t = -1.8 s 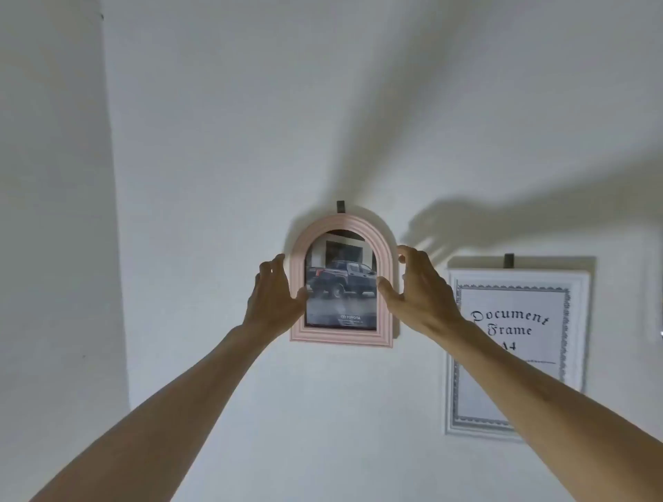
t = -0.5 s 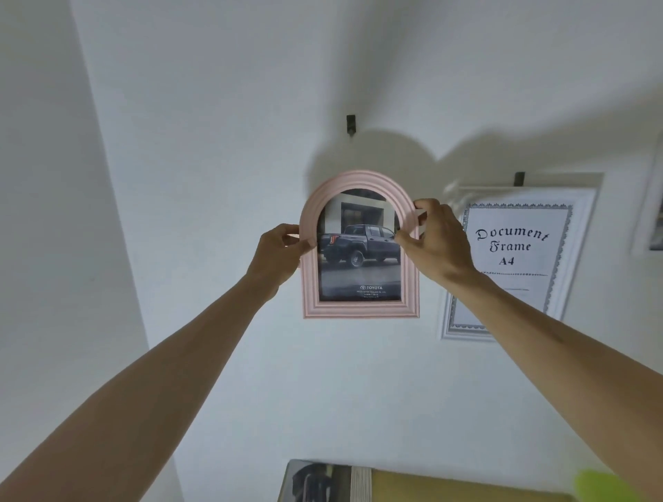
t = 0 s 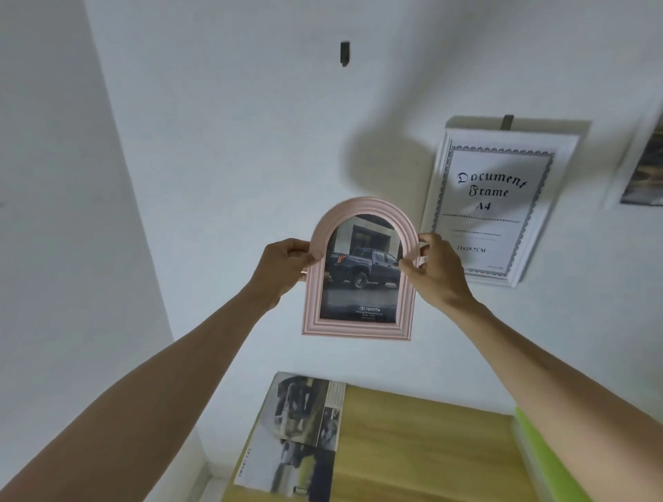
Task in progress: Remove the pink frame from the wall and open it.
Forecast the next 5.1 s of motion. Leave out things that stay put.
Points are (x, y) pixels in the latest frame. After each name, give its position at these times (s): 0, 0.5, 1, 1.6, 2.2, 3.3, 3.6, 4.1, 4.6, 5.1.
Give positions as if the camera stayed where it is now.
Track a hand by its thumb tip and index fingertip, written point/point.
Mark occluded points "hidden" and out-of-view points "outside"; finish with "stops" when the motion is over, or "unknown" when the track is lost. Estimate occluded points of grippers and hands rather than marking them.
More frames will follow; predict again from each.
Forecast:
pink arched frame: (362, 270) (355, 369) (377, 394) (393, 417) (400, 419) (399, 437) (393, 444) (381, 417) (394, 454) (373, 448)
brown arched backing board: hidden hidden (368, 369) (391, 415) (397, 418) (396, 435) (401, 450) (383, 415) (401, 444) (403, 447)
dark pickup picture with white back: (362, 269) (356, 368) hidden hidden hidden hidden hidden hidden (353, 420) (343, 442)
left hand: (321, 255)/(316, 252) (331, 352)/(324, 347) (399, 395)/(385, 374) (363, 387)/(351, 349) (366, 390)/(364, 354) (361, 398)/(364, 367) (361, 411)/(363, 378) (342, 400)/(328, 376) (352, 442)/(350, 411) (337, 447)/(333, 411)
right hand: (400, 262)/(413, 244) (386, 341)/(396, 321) (397, 350)/(402, 336) (443, 376)/(430, 349) (427, 376)/(415, 340) (431, 377)/(416, 355) (439, 372)/(448, 386) (422, 408)/(423, 413) (447, 455)/(440, 454) (431, 454)/(442, 443)

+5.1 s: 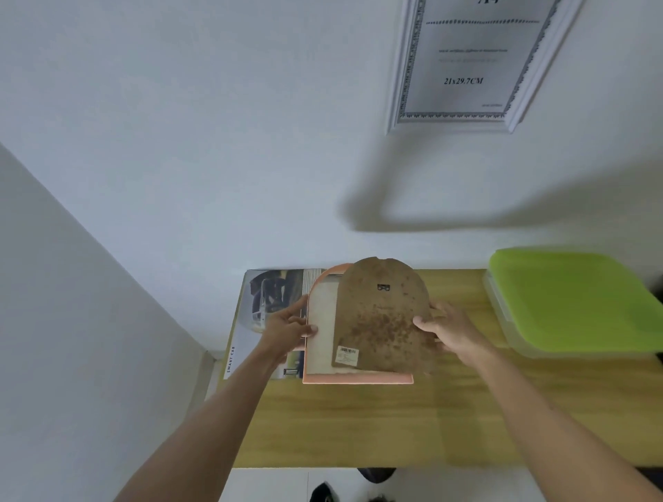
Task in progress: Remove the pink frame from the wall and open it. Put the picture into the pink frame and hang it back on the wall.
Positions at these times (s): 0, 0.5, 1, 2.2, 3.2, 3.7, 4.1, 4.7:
pink arched frame: (354, 326) (361, 328) (360, 330) (371, 338) stops
brown arched backing board: (383, 318) (422, 320) (452, 332) (460, 329) stops
dark pickup picture with white back: (323, 327) (347, 328) (352, 333) (365, 341) (369, 339) (369, 327) (381, 341) (486, 393)
left hand: (317, 333)/(309, 299) (326, 331)/(319, 300) (328, 334)/(319, 304) (338, 338)/(334, 312) (350, 351)/(343, 331) (348, 330)/(331, 317) (343, 334)/(345, 331) (453, 389)/(454, 382)
right hand: (412, 322)/(421, 308) (458, 341)/(461, 303) (497, 344)/(494, 313) (414, 351)/(412, 333) (389, 347)/(396, 346) (387, 335)/(405, 321) (418, 340)/(418, 334) (539, 400)/(539, 391)

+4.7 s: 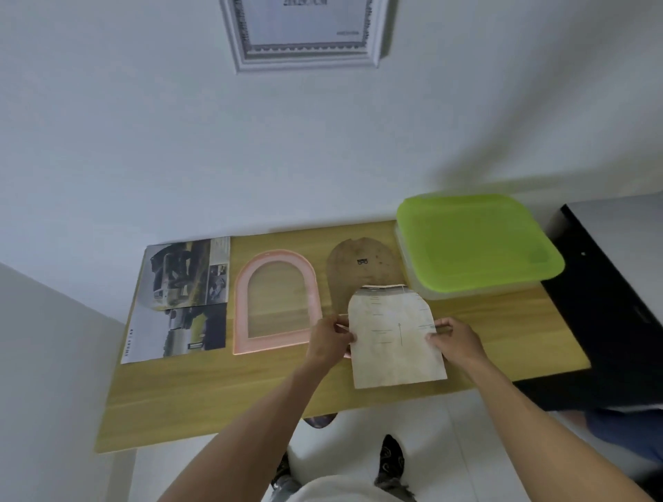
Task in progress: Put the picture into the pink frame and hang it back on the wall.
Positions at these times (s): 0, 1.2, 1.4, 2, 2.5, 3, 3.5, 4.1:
dark pickup picture with white back: (395, 337) (462, 348) (466, 340) stops
arched white car picture: (183, 274) (183, 274) (183, 274) (183, 274) (183, 274) (183, 274) (181, 274) (164, 262)
left hand: (351, 340)/(352, 333) (457, 376)/(444, 347) (457, 374)/(446, 345) (360, 337)/(342, 318) (220, 315)/(206, 307) (176, 305)/(166, 284) (168, 304)/(169, 297) (147, 270)/(140, 255)
right hand: (429, 338)/(431, 329) (486, 351)/(479, 327) (486, 351)/(481, 326) (403, 322)/(403, 302) (260, 301)/(262, 279) (195, 299)/(200, 279) (194, 304)/(196, 297) (200, 266)/(171, 249)

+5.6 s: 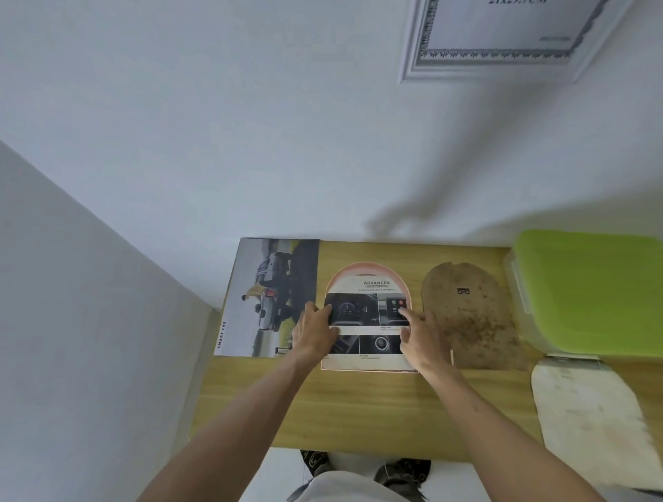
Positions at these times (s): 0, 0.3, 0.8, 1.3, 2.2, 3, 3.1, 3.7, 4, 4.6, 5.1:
brown arched backing board: (469, 316) (469, 316) (469, 316) (469, 316) (462, 314) (367, 313) (368, 313) stops
left hand: (337, 328)/(330, 310) (336, 321)/(332, 299) (336, 320)/(332, 298) (384, 310)/(379, 293) (440, 329)/(420, 310) (338, 329)/(324, 311) (335, 333)/(326, 314) (331, 333)/(323, 334) (326, 329)/(328, 324) (342, 305)/(347, 277) (349, 299)/(351, 272)
right hand: (404, 333)/(403, 309) (400, 332)/(402, 312) (398, 331)/(401, 309) (454, 323)/(465, 310) (485, 344)/(503, 329) (396, 348)/(414, 322) (398, 349)/(416, 325) (402, 349)/(414, 333) (397, 351)/(414, 325) (393, 351)/(377, 276) (395, 347)/(374, 273)

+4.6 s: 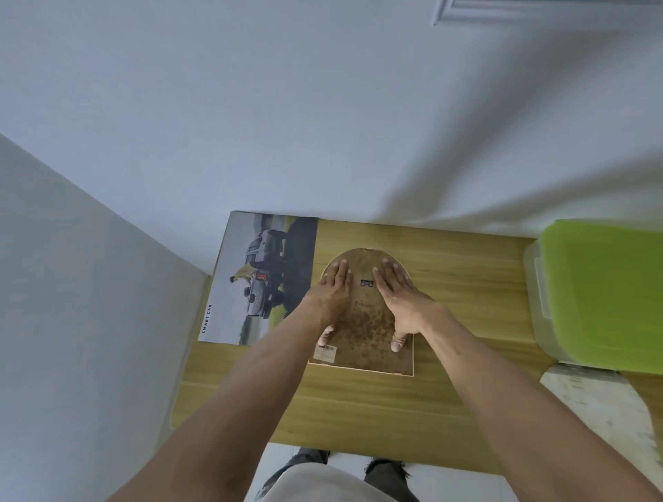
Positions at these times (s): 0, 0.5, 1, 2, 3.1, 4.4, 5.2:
pink arched frame: (364, 314) (364, 314) (364, 314) (396, 295) (600, 303) hidden hidden
brown arched backing board: (364, 313) (365, 312) (363, 312) (395, 299) hidden hidden hidden
left hand: (339, 296)/(347, 264) (348, 289)/(351, 258) (347, 334)/(340, 269) (351, 303)/(341, 275) (552, 245)/(494, 124) unknown
right hand: (392, 349)/(380, 266) (394, 345)/(377, 261) (390, 347)/(389, 283) (432, 308)/(450, 283) outside unknown

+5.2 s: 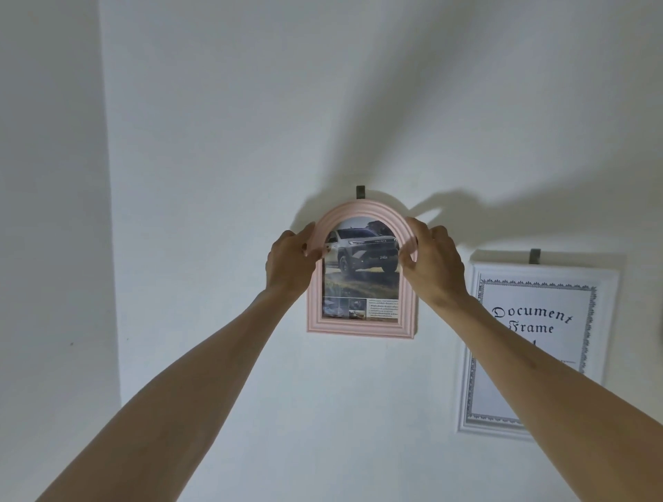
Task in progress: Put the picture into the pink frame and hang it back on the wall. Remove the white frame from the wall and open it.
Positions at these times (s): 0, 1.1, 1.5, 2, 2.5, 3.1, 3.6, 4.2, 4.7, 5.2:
white document frame: (536, 352) (536, 352) (536, 352) (528, 350) (531, 367) outside outside outside outside outside
left hand: (324, 244)/(317, 224) (354, 250)/(335, 225) (480, 306)/(460, 276) (480, 345)/(469, 336) (480, 359)/(470, 352) outside outside outside outside outside
right hand: (407, 257)/(407, 222) (454, 255)/(468, 221) (593, 303)/(633, 273) (608, 347)/(611, 330) (621, 365)/(618, 341) outside outside outside outside outside

